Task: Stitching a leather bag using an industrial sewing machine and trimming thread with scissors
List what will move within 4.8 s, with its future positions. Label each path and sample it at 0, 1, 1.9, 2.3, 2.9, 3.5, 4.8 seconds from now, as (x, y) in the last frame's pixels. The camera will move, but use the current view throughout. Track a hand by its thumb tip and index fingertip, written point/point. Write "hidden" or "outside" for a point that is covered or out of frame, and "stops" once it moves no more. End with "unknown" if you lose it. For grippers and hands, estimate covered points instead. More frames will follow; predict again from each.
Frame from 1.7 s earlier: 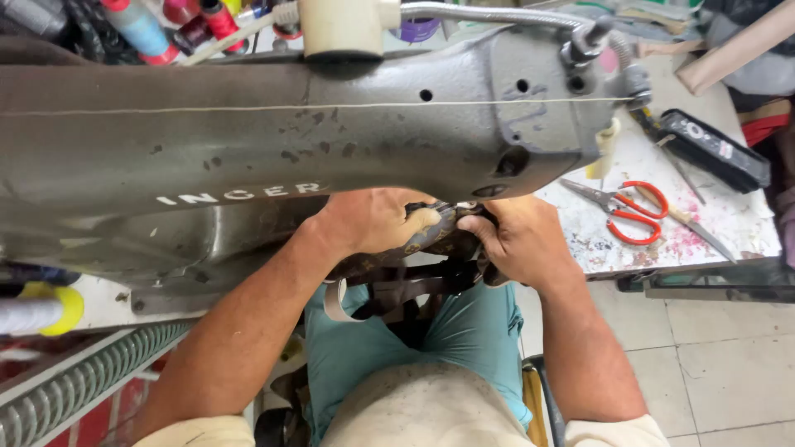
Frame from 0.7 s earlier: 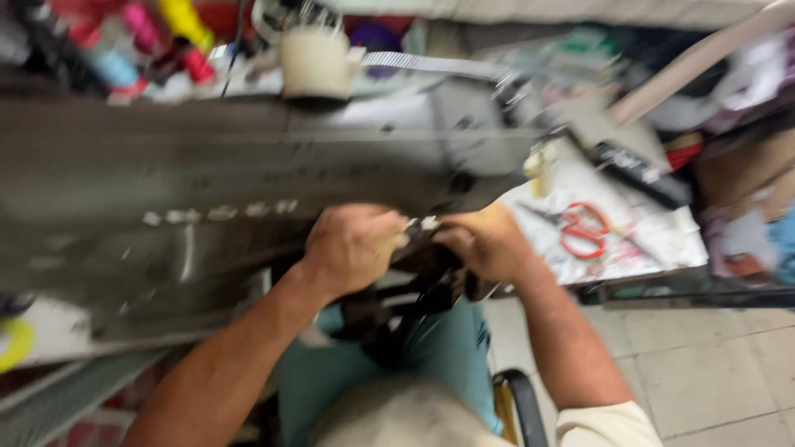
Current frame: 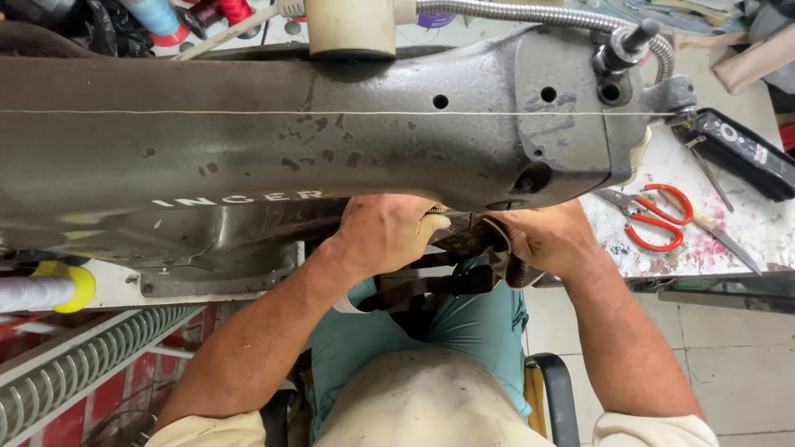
brown monogram leather bag: (470, 241) (466, 230) (450, 236) (448, 235) (445, 235) (447, 234) (470, 238)
right hand: (509, 214)/(482, 216) (497, 216)/(489, 209) (467, 208)/(476, 207) (477, 202)/(473, 204) (474, 206)/(474, 204) (467, 203)/(473, 205) (486, 205)/(472, 193)

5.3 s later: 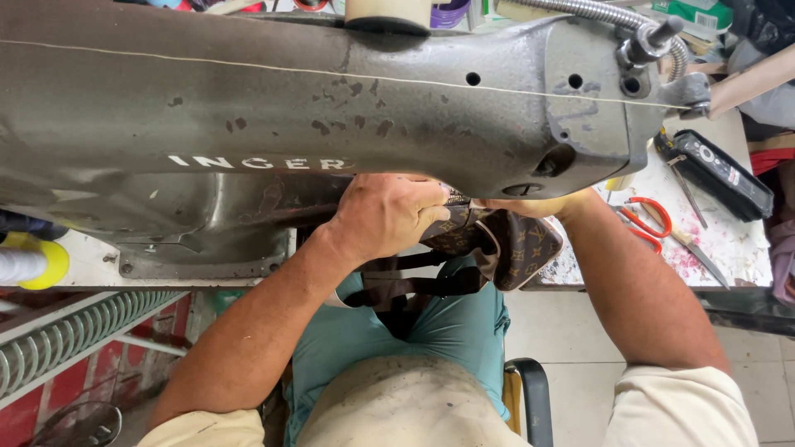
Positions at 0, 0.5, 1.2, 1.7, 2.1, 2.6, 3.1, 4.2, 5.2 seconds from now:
brown monogram leather bag: (472, 233) (461, 232) (464, 230) (462, 230) (459, 229) (471, 232) (456, 227) (464, 227) (461, 231)
left hand: (446, 214)/(431, 216) (447, 214)/(432, 214) (445, 213)/(431, 214) (443, 216)/(428, 214) (442, 214)/(430, 212) (439, 208)/(405, 215) (439, 211)/(425, 215) (439, 209)/(429, 213) (443, 205)/(432, 193)
right hand: (489, 196)/(482, 195) (475, 221)/(469, 205) (501, 215)/(483, 213) (475, 193)/(486, 182) (503, 210)/(507, 196) (580, 307)/(578, 289) (452, 213)/(477, 202) (493, 234)/(509, 207) (497, 211)/(482, 211)

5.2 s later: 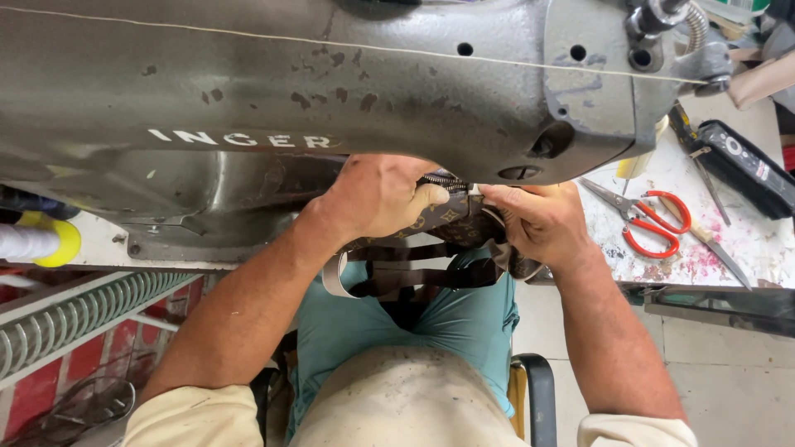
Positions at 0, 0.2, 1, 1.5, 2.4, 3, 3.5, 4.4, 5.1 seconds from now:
left hand: (444, 194)/(433, 182) (443, 203)/(446, 192) (440, 202)/(443, 190) (436, 203)/(441, 195) (436, 199)/(442, 189) (442, 199)/(444, 191) (442, 202)/(443, 197) stops
right hand: (500, 202)/(485, 201) (500, 201)/(479, 198) (491, 177)/(487, 190) (476, 194)/(495, 195) (479, 185)/(492, 175) (478, 183)/(483, 170) (474, 179)/(483, 178) (479, 182)/(484, 184) (480, 215)/(481, 191)

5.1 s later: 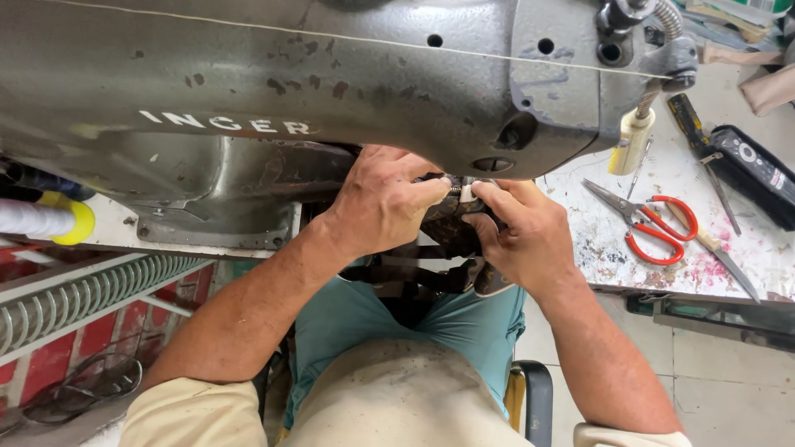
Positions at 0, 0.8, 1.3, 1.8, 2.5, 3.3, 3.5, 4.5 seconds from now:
brown monogram leather bag: (452, 226) (440, 228) (431, 224) (426, 232) (435, 237) (423, 219) (423, 219) (423, 213)
red-handled scissors: (641, 220) (641, 220) (641, 220) (641, 220) (627, 217) (434, 274) (430, 271) (430, 263)
left hand: (428, 188)/(440, 195) (433, 189)/(436, 197) (421, 187)/(421, 197) (411, 188)/(411, 196) (404, 189)/(399, 201) (412, 191)/(410, 197) stops
right hand: (475, 212)/(475, 188) (459, 197)/(470, 191) (463, 195)/(471, 197) (528, 222)/(542, 221) (630, 233)/(637, 215) (419, 279)/(436, 259) (419, 271)/(438, 252) (416, 262)/(450, 244)

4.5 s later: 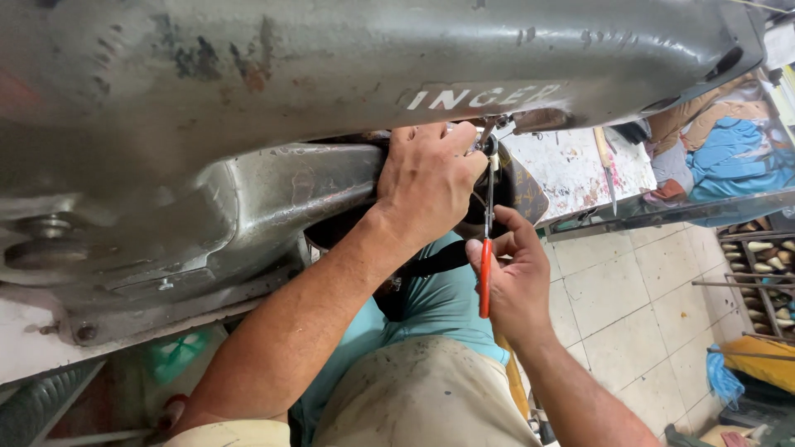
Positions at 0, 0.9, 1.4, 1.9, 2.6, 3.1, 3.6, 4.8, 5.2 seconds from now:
brown monogram leather bag: (484, 189) (482, 194) (479, 194) (478, 194) (484, 200) (483, 202) (482, 205) (485, 203) (494, 202)
red-handled scissors: (487, 236) (476, 240) (477, 235) (491, 230) (459, 245) (458, 248) (470, 244) (483, 243) (504, 286)
right hand: (474, 240)/(495, 214) (457, 251)/(484, 211) (462, 239)/(477, 209) (463, 229)/(472, 201) (427, 261)/(469, 219) (423, 261)/(469, 222) (452, 243)/(474, 231) (469, 246)/(486, 227) (486, 305)/(500, 266)

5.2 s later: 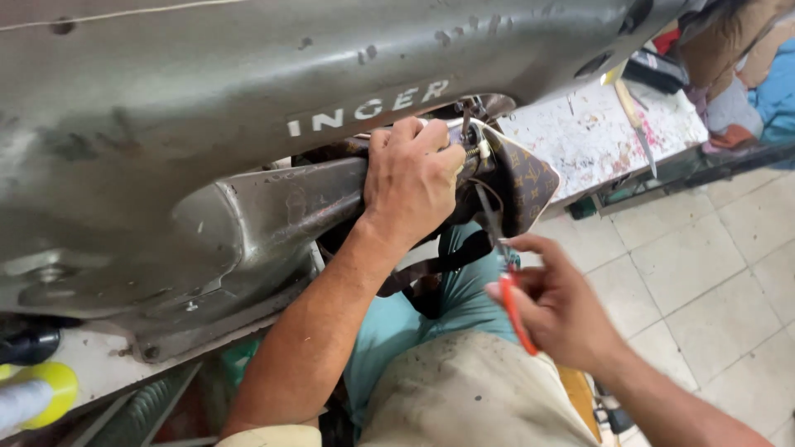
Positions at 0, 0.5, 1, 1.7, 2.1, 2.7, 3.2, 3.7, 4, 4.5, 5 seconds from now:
brown monogram leather bag: (482, 189) (491, 181) (487, 173) (488, 170) (469, 183) (487, 175) (480, 179) (480, 178) (472, 183) (478, 173) (460, 184)
red-handled scissors: (506, 271) (582, 144) (590, 133) stops
left hand: (446, 166)/(442, 178) (449, 153)/(450, 168) (473, 147)/(466, 154) (466, 156)/(456, 156) (457, 159)/(456, 149) (463, 158)/(455, 147) (462, 157)/(458, 149) (461, 158)/(458, 146) (460, 180)/(458, 146) (437, 157)/(451, 153) (426, 154)/(450, 157)
right hand: (492, 293)/(502, 251) (579, 148)/(583, 130) (514, 167)/(497, 161) (507, 214)/(493, 215) (475, 168)/(470, 162) (512, 168)/(517, 155) (492, 156)/(486, 157) (506, 191)/(505, 183) (485, 158)/(482, 162) (454, 226)/(459, 202) (466, 155)/(472, 158)

